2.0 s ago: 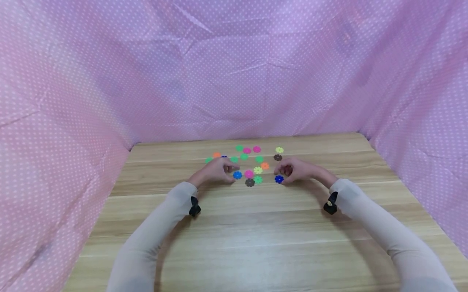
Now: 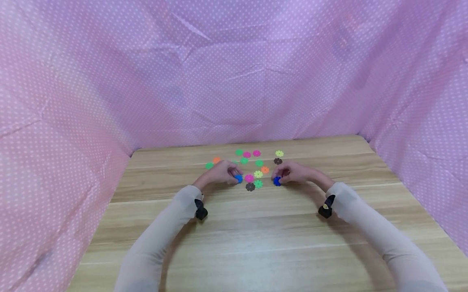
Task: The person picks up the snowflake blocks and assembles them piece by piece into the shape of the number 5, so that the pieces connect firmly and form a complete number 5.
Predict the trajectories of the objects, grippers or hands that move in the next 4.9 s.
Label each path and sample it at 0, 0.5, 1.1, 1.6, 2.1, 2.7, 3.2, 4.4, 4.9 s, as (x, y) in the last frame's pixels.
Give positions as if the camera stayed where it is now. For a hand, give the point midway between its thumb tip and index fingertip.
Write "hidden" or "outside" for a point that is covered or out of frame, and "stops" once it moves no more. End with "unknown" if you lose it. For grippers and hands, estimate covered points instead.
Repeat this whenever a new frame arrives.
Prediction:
light blue snowflake block: (239, 178) (241, 172) (243, 159) (243, 150) (243, 148) (243, 149) (243, 150) (241, 150) (237, 149)
dark blue snowflake block: (277, 181) (271, 169) (256, 154) (252, 148) (250, 146) (249, 148) (249, 149) (247, 150) (244, 149)
left hand: (238, 180) (240, 172) (241, 159) (241, 151) stops
right hand: (275, 182) (270, 168) (257, 153) (252, 146) (249, 145) (248, 147) (249, 147) (246, 150) (243, 149)

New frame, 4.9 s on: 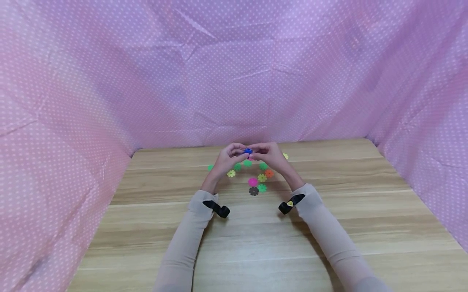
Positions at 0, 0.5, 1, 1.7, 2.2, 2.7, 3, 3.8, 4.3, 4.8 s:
orange snowflake block: (269, 174) (269, 174) (269, 174) (269, 173) (270, 174) (271, 172) (270, 166) (258, 153) (253, 153) (252, 152)
right hand: (247, 152) (256, 157) (268, 173) (268, 175) (268, 176) (270, 174) (268, 166) (256, 152) (253, 152) (252, 152)

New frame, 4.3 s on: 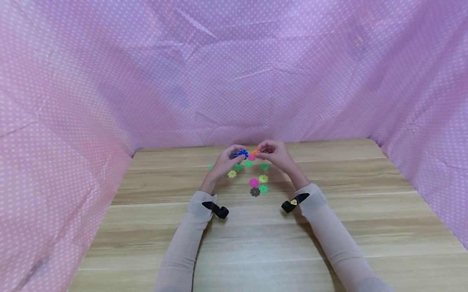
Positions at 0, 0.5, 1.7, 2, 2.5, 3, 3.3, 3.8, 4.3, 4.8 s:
light blue snowflake block: (238, 153) (239, 153) (239, 154) (238, 155) (236, 155) (228, 152) stops
orange snowflake block: (254, 153) (253, 152) (251, 153) (251, 153) (250, 154) (242, 151) stops
yellow snowflake block: (263, 178) (263, 178) (263, 178) (263, 178) (263, 178) (263, 178) (263, 178) (263, 178) (265, 173) (255, 151)
right hand: (255, 153) (253, 153) (252, 153) (251, 152) (251, 152) (264, 168) (265, 177) (262, 180) (264, 172) (254, 150)

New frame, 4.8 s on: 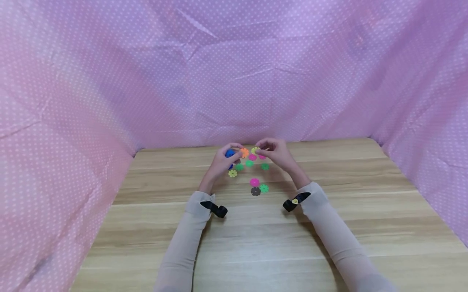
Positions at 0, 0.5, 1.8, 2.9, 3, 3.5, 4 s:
left hand: (241, 150) (241, 150) (246, 158) (249, 158) (249, 158) (244, 157) (240, 155)
right hand: (255, 150) (253, 151) (253, 155) (253, 156) (252, 156) (255, 165) (262, 190)

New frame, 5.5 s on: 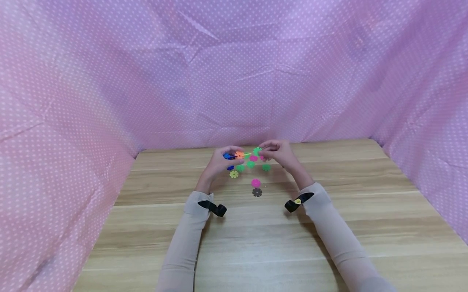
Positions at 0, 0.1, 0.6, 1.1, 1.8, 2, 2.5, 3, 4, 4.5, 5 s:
light blue snowflake block: (227, 156) (227, 156) (228, 156) (229, 157) (229, 156) (229, 156) (229, 156) (230, 156) (232, 157) (236, 169) (239, 172)
orange snowflake block: (239, 155) (239, 155) (240, 155) (241, 155) (241, 154) (241, 154) (241, 154) (241, 154) (243, 156) (244, 157) (247, 160)

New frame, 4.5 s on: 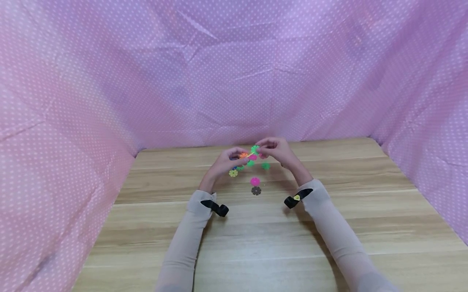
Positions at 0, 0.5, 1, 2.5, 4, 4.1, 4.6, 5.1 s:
orange snowflake block: (244, 156) (246, 159) (248, 160) (239, 151) stops
yellow snowflake block: (250, 154) (251, 155) (252, 155) (241, 144) (239, 143) stops
green snowflake block: (254, 150) (254, 149) (254, 148) (243, 138) (239, 138) stops
brown snowflake block: (256, 191) (256, 191) (256, 191) (255, 190) (255, 178) (255, 174) (245, 162) (243, 162)
left hand: (247, 157) (248, 158) (249, 160) (239, 152) (237, 151) stops
right hand: (256, 148) (253, 147) (253, 145) (255, 188) (255, 178) (253, 174) (246, 162) (245, 163)

